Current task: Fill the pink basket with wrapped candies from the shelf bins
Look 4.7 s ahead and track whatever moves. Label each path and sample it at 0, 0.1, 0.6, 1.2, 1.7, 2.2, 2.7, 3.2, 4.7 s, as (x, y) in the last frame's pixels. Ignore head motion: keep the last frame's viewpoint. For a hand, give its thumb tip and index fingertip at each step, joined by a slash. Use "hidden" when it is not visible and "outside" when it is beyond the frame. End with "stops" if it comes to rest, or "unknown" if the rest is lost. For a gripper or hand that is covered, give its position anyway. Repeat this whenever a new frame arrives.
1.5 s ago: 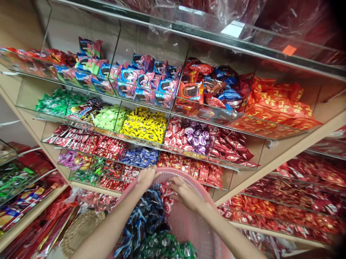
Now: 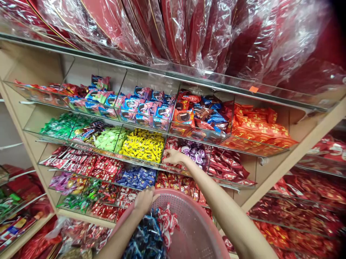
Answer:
pink plastic basket: (169, 230) (168, 230) (169, 229) (168, 226) (167, 222) (167, 221) (168, 243) (169, 244) (171, 235)
handful of red-and-white wrapped candies: hidden hidden hidden hidden (167, 153) (170, 149) (172, 192) (167, 208) hidden
right hand: (163, 163)/(165, 159) (163, 164)/(165, 159) (164, 164)/(166, 155) (167, 157)/(167, 153) (167, 156)/(164, 150) (171, 151)/(168, 145) (171, 197)/(172, 192) (168, 208)/(170, 204) (163, 165)/(160, 158)

